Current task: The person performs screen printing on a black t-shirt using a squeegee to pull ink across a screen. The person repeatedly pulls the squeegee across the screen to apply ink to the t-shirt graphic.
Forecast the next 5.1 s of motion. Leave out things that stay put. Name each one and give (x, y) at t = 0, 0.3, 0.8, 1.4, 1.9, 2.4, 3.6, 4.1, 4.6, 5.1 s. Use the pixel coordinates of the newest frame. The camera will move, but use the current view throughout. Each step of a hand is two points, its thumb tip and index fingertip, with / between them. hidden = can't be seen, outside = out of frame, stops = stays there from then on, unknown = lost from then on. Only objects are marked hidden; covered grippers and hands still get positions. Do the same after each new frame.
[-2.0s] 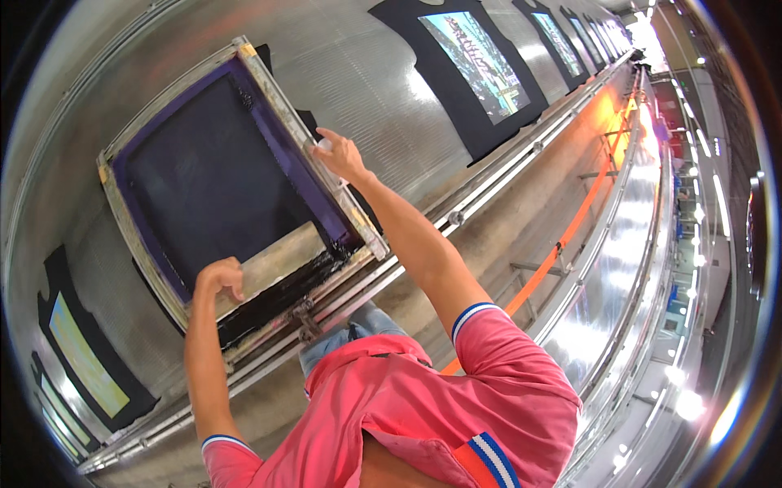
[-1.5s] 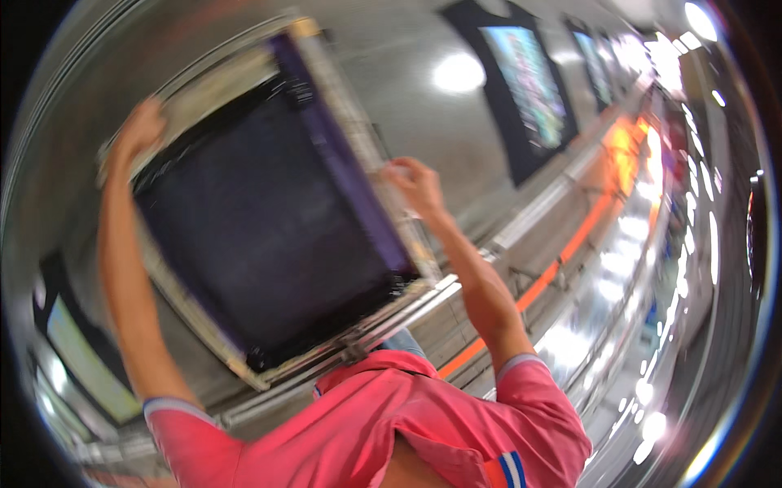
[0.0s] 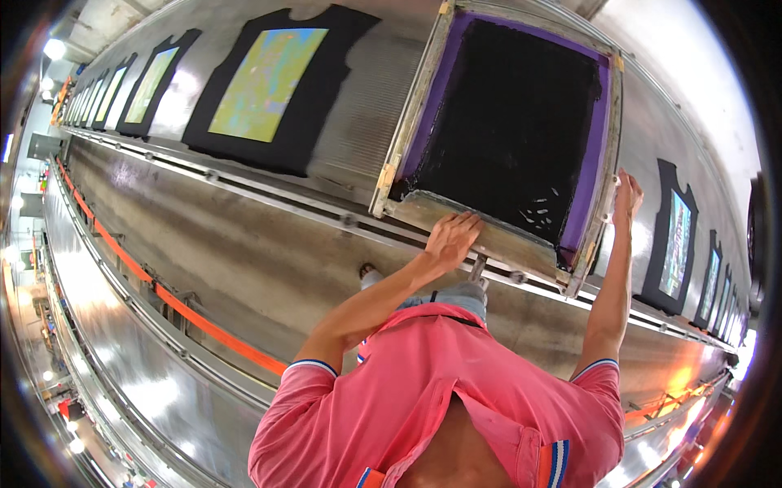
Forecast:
purple-bordered printing screen frame: (510, 137) (402, 102) (294, 83) (280, 89) (271, 90) (258, 84) stops
wooden squeegee: (477, 234) (365, 194) (245, 164) (237, 158) (230, 157) (206, 156) (205, 160) stops
left hand: (460, 238)/(473, 221) (344, 186)/(357, 180) (217, 162)/(235, 152) (218, 158)/(227, 148) (208, 154)/(216, 143) (191, 154)/(194, 145) (186, 158)/(190, 150) stops
right hand: (617, 169)/(617, 171) (521, 120)/(522, 120) (348, 95)/(353, 95) (326, 97)/(333, 98) (317, 97)/(320, 99) (300, 98)/(308, 95) (293, 105)/(300, 102) stops

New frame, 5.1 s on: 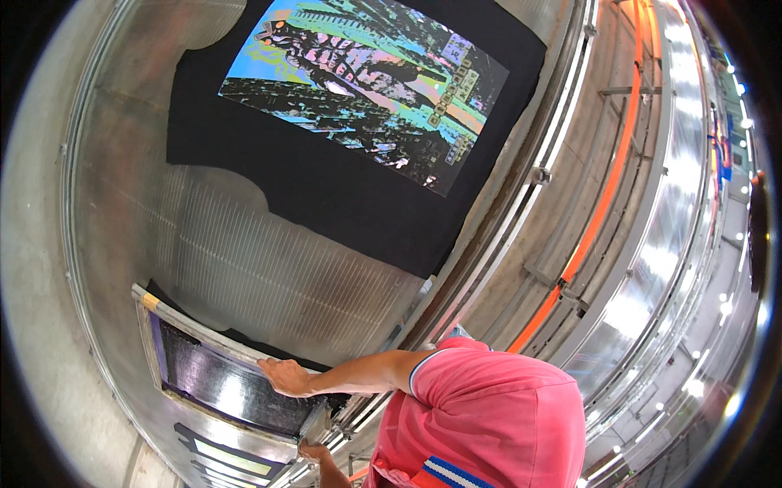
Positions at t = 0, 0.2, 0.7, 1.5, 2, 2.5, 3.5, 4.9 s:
purple-bordered printing screen frame: (230, 382) (228, 382) (228, 382) (233, 369) (242, 355) (238, 349) (253, 361) (253, 361)
wooden squeegee: (314, 425) (313, 425) (312, 425) (308, 415) (318, 405) (298, 395) (193, 364) (168, 352)
left hand: (315, 442)/(305, 439) (315, 443)/(305, 438) (315, 443)/(304, 439) (309, 430)/(298, 431) (310, 428)/(306, 419) (294, 423)/(287, 413) (195, 388)/(191, 378) (175, 377)/(166, 371)
right hand: (269, 373)/(266, 365) (269, 373)/(267, 366) (267, 373)/(264, 365) (263, 361)/(258, 353) (262, 339)/(258, 331) (261, 337)/(261, 326) (191, 340)/(189, 338) (165, 325)/(161, 320)

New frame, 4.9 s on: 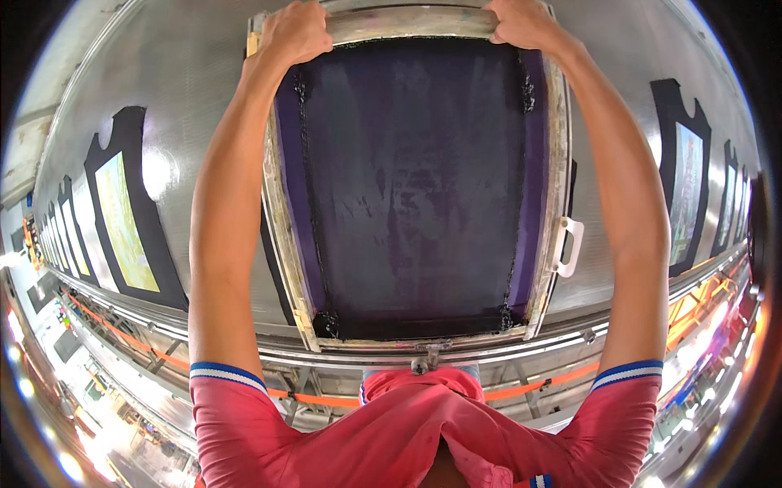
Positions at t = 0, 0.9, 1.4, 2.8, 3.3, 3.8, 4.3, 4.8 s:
purple-bordered printing screen frame: (415, 171) (415, 171) (415, 171) (433, 188) (391, 199) (362, 143) (378, 141) (369, 153)
wooden squeegee: (412, 22) (416, 320) (418, 273) (426, 334) (388, 334) (378, 338) (360, 300) (331, 301)
left hand: (323, 38)/(320, 19) (347, 322)/(356, 305) (388, 287)/(391, 272) (415, 335)/(418, 319) (374, 333)/(376, 325) (371, 340)/(372, 328) (334, 311)/(350, 290) (300, 304)/(318, 290)
right hand: (503, 30)/(491, 20) (475, 323)/(470, 307) (563, 192)/(584, 172) (587, 191)/(584, 193) (615, 207)/(612, 198) (569, 160)/(564, 148) (545, 182)/(541, 173) (553, 185)/(547, 176)

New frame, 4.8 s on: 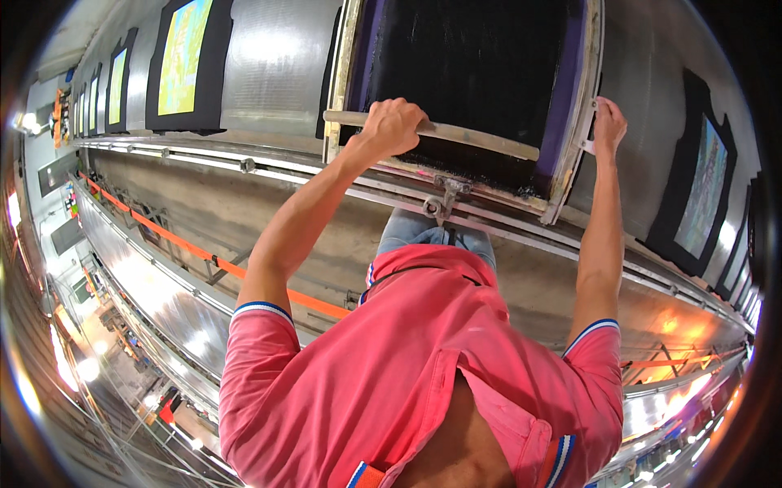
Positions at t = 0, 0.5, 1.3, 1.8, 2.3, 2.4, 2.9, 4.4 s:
wooden squeegee: (434, 131) (432, 127) outside (476, 26) (437, 172) (433, 178) outside (449, 148)
left hand: (408, 126)/(424, 122) (402, 130)/(410, 119) outside (405, 15)/(416, 10) (375, 156)/(391, 143) (367, 162)/(384, 149) outside (420, 141)/(423, 136)
right hand: (602, 101)/(599, 98) (597, 98)/(595, 96) outside (538, 44)/(533, 39) (495, 197)/(493, 175) (492, 205)/(490, 185) outside (563, 118)/(580, 103)

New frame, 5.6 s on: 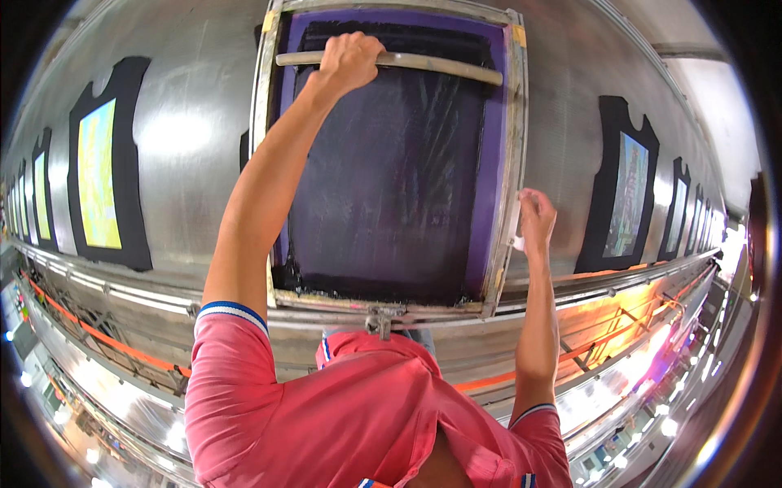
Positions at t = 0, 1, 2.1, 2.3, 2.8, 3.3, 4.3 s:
purple-bordered printing screen frame: (391, 159) (346, 145) (156, 135) (153, 137) (154, 151) (140, 147) (134, 151)
wooden squeegee: (391, 62) (324, 298) (138, 245) (137, 244) (141, 246) (128, 243) (124, 247)
left hand: (367, 61)/(380, 53) (321, 303)/(322, 289) (124, 243)/(130, 237) (122, 245)/(128, 238) (118, 248)/(126, 241) (109, 250)/(114, 240) (109, 254)/(111, 242)
right hand: (522, 194)/(522, 193) (535, 175)/(535, 171) (191, 155)/(198, 152) (192, 157)/(198, 152) (187, 169)/(191, 168) (164, 176)/(168, 177) (160, 181)/(165, 177)

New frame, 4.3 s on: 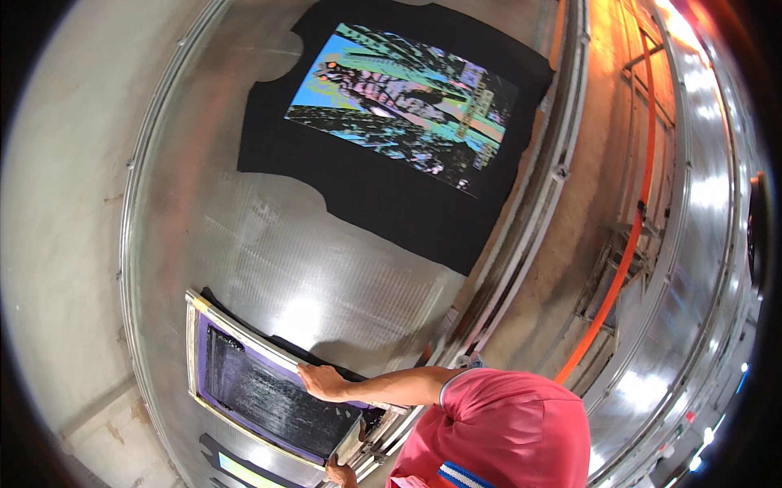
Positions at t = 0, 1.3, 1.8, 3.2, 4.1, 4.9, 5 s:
wooden squeegee: (347, 444) (351, 432) (359, 435) (238, 377) (345, 450) (223, 372) (240, 385)
left hand: (343, 461)/(335, 453) (344, 450)/(338, 443) (350, 448)/(347, 440) (238, 400)/(234, 395) (334, 463)/(326, 455) (223, 394)/(218, 390) (238, 407)/(234, 401)
right hand: (302, 375)/(302, 370) (305, 361)/(307, 358) (306, 347)/(309, 343) (245, 352)/(241, 350) (359, 432)/(356, 428) (230, 350)/(223, 343) (246, 361)/(240, 357)

